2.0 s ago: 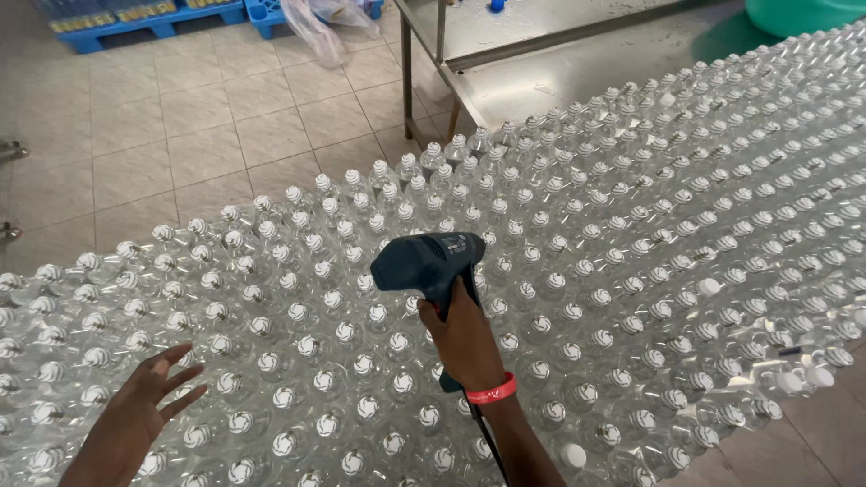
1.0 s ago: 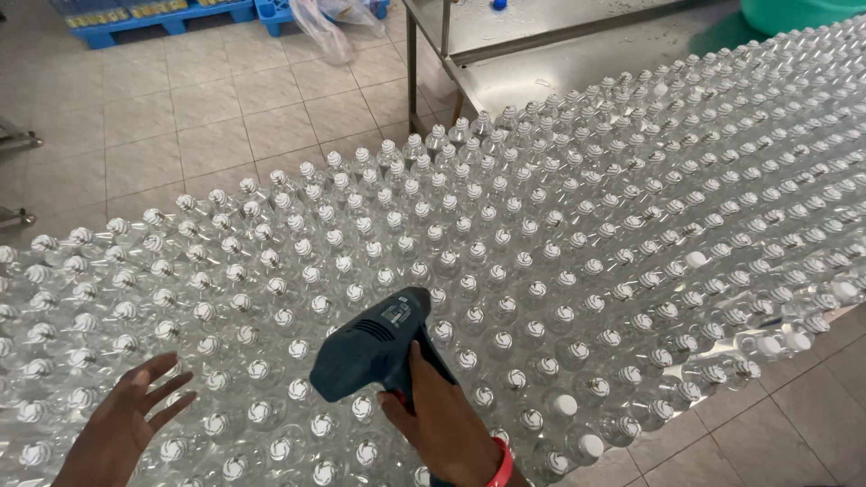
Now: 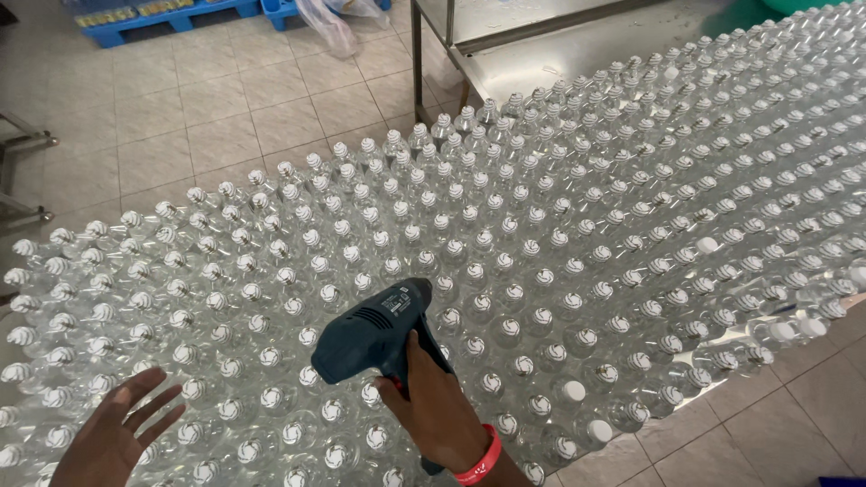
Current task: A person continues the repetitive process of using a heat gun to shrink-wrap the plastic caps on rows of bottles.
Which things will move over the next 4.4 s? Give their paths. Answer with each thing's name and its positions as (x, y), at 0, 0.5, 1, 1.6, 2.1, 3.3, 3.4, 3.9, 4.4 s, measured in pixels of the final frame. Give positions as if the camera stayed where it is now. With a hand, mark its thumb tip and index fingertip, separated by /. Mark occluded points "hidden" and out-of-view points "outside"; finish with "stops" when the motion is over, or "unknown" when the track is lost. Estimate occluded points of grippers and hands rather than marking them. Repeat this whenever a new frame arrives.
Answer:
dark blue Bosch heat gun: (384, 345) (347, 375) (307, 406) (273, 439) (251, 475) (592, 224) (630, 196) (457, 206) (445, 205)
left hand: (122, 402)/(154, 383) (98, 418)/(134, 399) (85, 442)/(124, 419) (78, 453)/(121, 427) outside/(98, 458) (90, 409)/(147, 381) (125, 375)/(177, 352) (272, 283)/(294, 276) (334, 234)/(343, 226)
right hand: (380, 387)/(397, 347) (343, 423)/(377, 367) (309, 462)/(340, 393) outside/(306, 419) outside/(288, 448) unknown

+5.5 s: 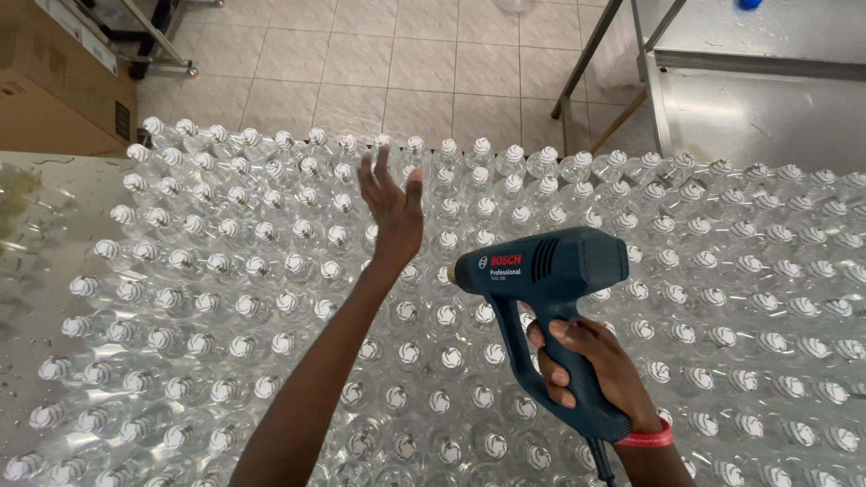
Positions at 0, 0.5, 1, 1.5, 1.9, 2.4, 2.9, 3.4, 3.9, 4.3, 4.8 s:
dark blue Bosch heat gun: (547, 291) (578, 299) (636, 314) (655, 329) (727, 376) (694, 334) (698, 345) (755, 372) (736, 352) (817, 392) (767, 341)
left hand: (412, 180)/(387, 153) (435, 191)/(408, 161) (455, 153)/(429, 121) (538, 210)/(515, 178) (564, 195)/(543, 154) (569, 200)/(546, 168) (589, 206)/(566, 175) (616, 170)/(589, 140) (629, 207)/(604, 180) (666, 248)/(679, 211) (628, 188)/(605, 153)
right hand: (556, 334)/(542, 348) (587, 343)/(567, 359) (646, 358)/(618, 358) (662, 377)/(628, 369) (731, 425)/(695, 407) (704, 384)/(671, 379) (707, 392)/(678, 402) (755, 421)/(719, 420) (736, 399)/(701, 410) (798, 433)/(770, 438) (773, 388)/(726, 352)

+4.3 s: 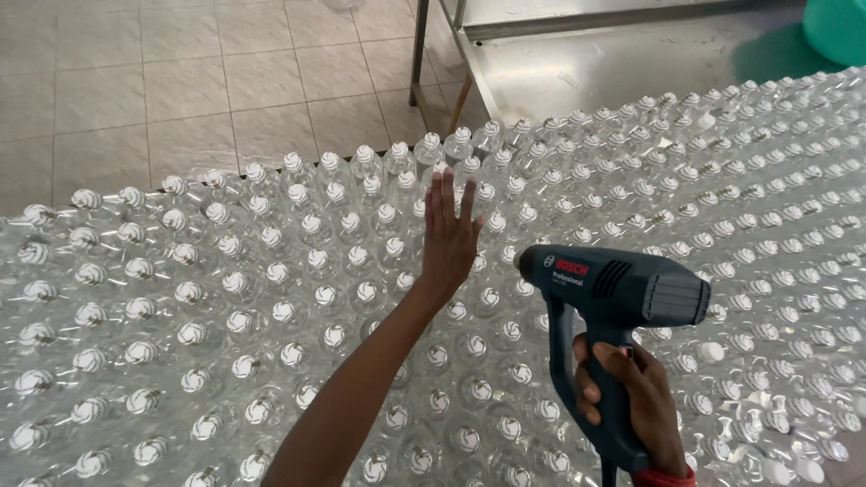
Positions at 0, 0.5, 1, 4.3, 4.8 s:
dark blue Bosch heat gun: (606, 313) (559, 282) (531, 259) (251, 306) (447, 245)
left hand: (479, 218)/(472, 183) (419, 174)/(393, 145) (419, 179)/(394, 151) unknown
right hand: (600, 354)/(586, 365) (570, 323)/(536, 302) (536, 294)/(512, 295) (233, 366)/(289, 310) (446, 275)/(436, 299)

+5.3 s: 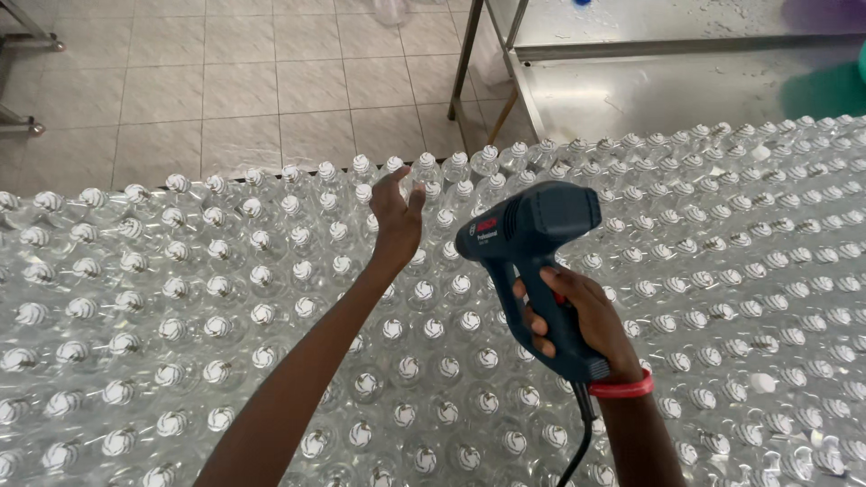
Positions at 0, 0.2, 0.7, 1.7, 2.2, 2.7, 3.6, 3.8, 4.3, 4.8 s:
dark blue Bosch heat gun: (529, 252) (576, 255) (579, 251) (470, 239) (495, 251) (441, 253) (416, 257) (472, 248) (499, 294) outside
left hand: (421, 191)/(411, 175) (456, 178)/(436, 150) (422, 125)/(394, 100) (299, 152)/(261, 126) (370, 172)/(341, 145) (238, 134)/(210, 120) (306, 183)/(280, 164) (355, 191)/(320, 162) outside outside
right hand: (549, 278)/(525, 294) (596, 290)/(564, 304) (596, 286)/(561, 305) (496, 260)/(470, 277) (519, 281)/(497, 294) (467, 274)/(447, 290) (443, 279)/(424, 294) (491, 277)/(477, 285) (542, 328)/(485, 318) outside

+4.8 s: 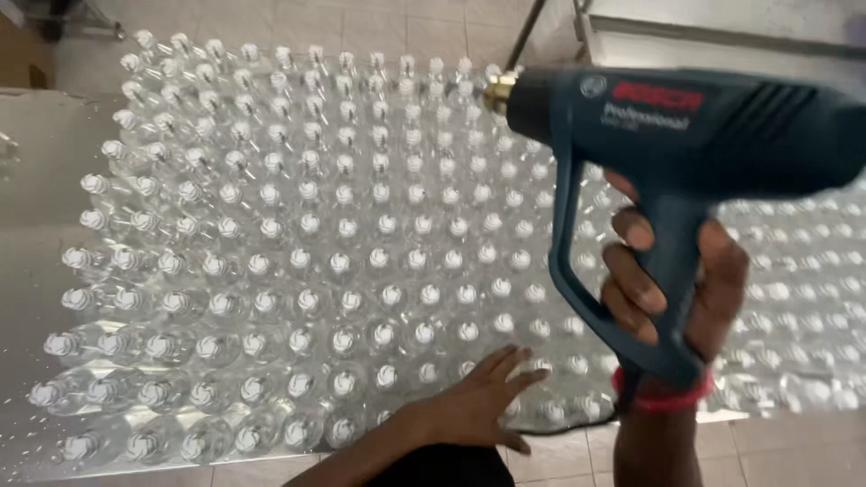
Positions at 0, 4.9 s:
dark blue Bosch heat gun: (666, 173) (260, 52)
right hand: (715, 244)/(614, 193) (206, 141)/(260, 103)

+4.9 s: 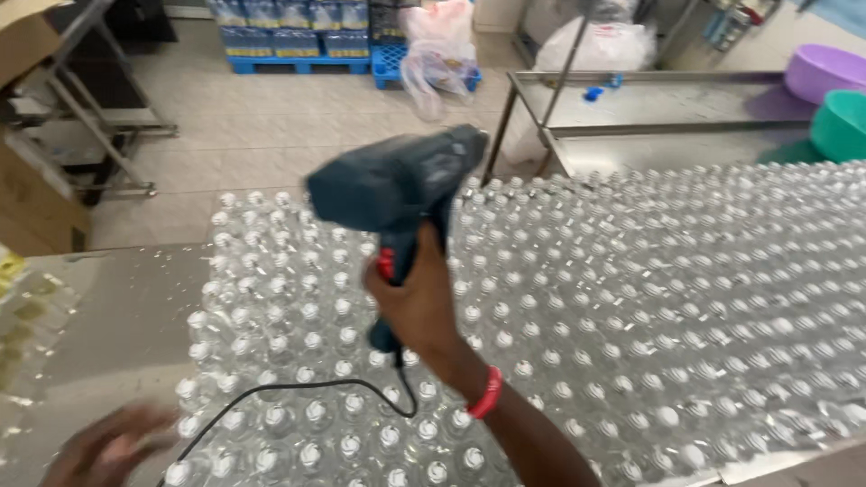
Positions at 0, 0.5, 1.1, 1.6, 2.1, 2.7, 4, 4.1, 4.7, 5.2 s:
dark blue Bosch heat gun: (403, 206) (412, 193) (444, 223) (432, 217) (474, 200) (435, 195) (438, 202) (446, 199) (377, 194) (393, 198)
right hand: (372, 266)/(399, 236) (397, 256)/(418, 214) (604, 217)/(602, 215) (494, 170)/(493, 152) (526, 159)/(523, 149) (479, 179)/(490, 153) (496, 147)/(493, 141) (496, 152)/(494, 144) (451, 180)/(458, 150) (567, 89)/(540, 89)

